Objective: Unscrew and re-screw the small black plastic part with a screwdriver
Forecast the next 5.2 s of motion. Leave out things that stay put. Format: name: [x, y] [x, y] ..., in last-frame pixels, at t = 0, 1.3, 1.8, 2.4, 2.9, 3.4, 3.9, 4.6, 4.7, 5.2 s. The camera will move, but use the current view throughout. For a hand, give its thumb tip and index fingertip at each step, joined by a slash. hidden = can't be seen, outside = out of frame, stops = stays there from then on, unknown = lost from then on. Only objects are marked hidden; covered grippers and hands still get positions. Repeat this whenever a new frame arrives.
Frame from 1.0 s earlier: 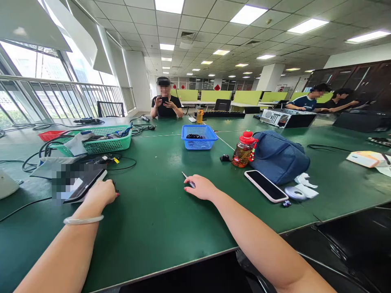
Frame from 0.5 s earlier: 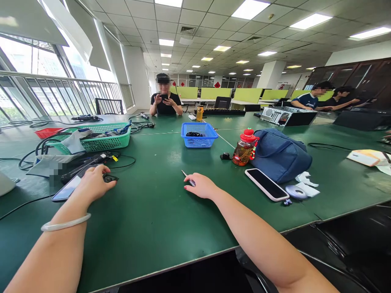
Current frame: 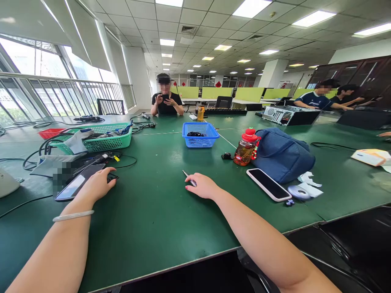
slim screwdriver: [191, 180] [191, 180] [191, 180] [191, 179] [187, 191] [180, 205] [178, 204] [176, 203] stops
small black plastic part: [111, 177] [113, 180] [112, 179] [139, 180] [167, 189] stops
left hand: [115, 178]/[115, 170] [113, 181]/[117, 176] [113, 179]/[114, 175] [137, 182]/[142, 171] [168, 191]/[168, 186] [169, 192]/[167, 189] stops
right hand: [186, 188]/[186, 183] [186, 188]/[186, 183] [187, 188]/[186, 183] [185, 191]/[185, 180] [176, 192]/[182, 194] [169, 204]/[179, 203] [168, 203]/[178, 202] [166, 205]/[177, 201] [165, 205]/[177, 202] [163, 208]/[174, 204]

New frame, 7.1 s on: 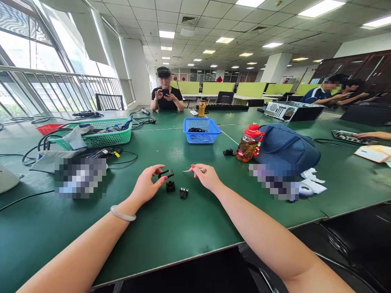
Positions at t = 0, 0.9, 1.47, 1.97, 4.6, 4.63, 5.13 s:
slim screwdriver: [197, 170] [193, 174] [193, 174] [190, 178] stops
small black plastic part: [170, 184] [179, 190] [118, 172] [116, 169] [116, 178] stops
left hand: [165, 177]/[164, 168] [180, 192]/[186, 185] [121, 174]/[121, 169] [119, 168]/[119, 162] unknown
right hand: [192, 166]/[190, 173] [184, 178]/[187, 174] [184, 178]/[187, 175] [182, 193]/[184, 181] [185, 186]/[185, 181] stops

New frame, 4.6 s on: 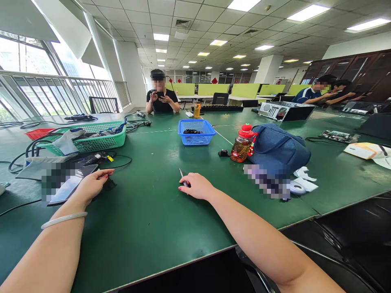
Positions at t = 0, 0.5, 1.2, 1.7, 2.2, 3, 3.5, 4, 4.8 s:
left hand: [107, 177]/[113, 171] [107, 184]/[116, 177] [116, 180]/[116, 176] [112, 177]/[112, 178] [114, 176]/[110, 176] [109, 177]/[111, 177] [108, 178]/[110, 174] [107, 178]/[107, 176] [104, 172]/[102, 176]

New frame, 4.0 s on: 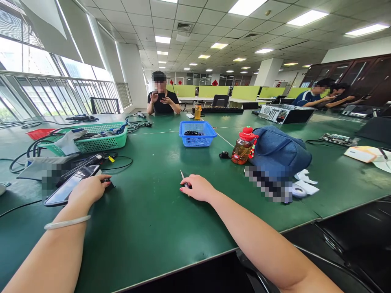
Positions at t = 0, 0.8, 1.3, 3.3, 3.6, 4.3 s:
left hand: [108, 179]/[108, 176] [106, 173]/[103, 176] [110, 180]/[108, 176] [104, 188]/[98, 184] [101, 200]/[99, 195] [105, 180]/[108, 178]

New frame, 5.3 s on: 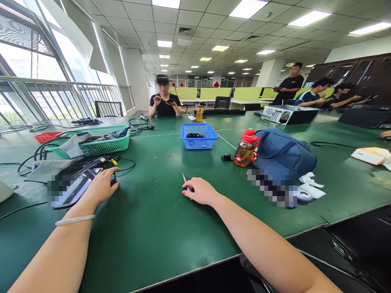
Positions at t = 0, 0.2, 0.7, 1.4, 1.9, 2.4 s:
small black plastic part: [113, 179] [114, 180] [117, 180] [123, 185] [166, 191] [168, 184]
left hand: [119, 182]/[119, 169] [120, 181]/[119, 169] [124, 181]/[120, 169] [124, 185]/[125, 175] [169, 193]/[167, 188] [170, 185]/[169, 180]
right hand: [184, 193]/[184, 189] [184, 193]/[184, 188] [184, 193]/[184, 188] [183, 192]/[183, 188] [192, 187]/[183, 188] [189, 195]/[182, 189]

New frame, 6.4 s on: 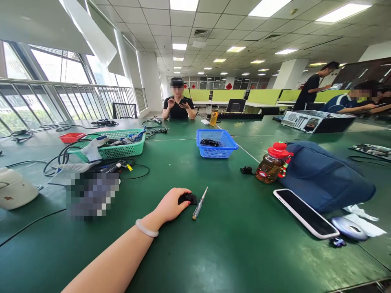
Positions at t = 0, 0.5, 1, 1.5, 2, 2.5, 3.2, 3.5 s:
slim screwdriver: [199, 205] [199, 206] [201, 208] [201, 213] [201, 213] [203, 214] [204, 215] [200, 215]
left hand: [189, 202]/[192, 194] [187, 198]/[188, 187] [187, 197]/[188, 187] [188, 199]/[191, 191] [189, 200]/[192, 192] [191, 201]/[193, 193] [193, 204]/[196, 195] [191, 202]/[194, 193]

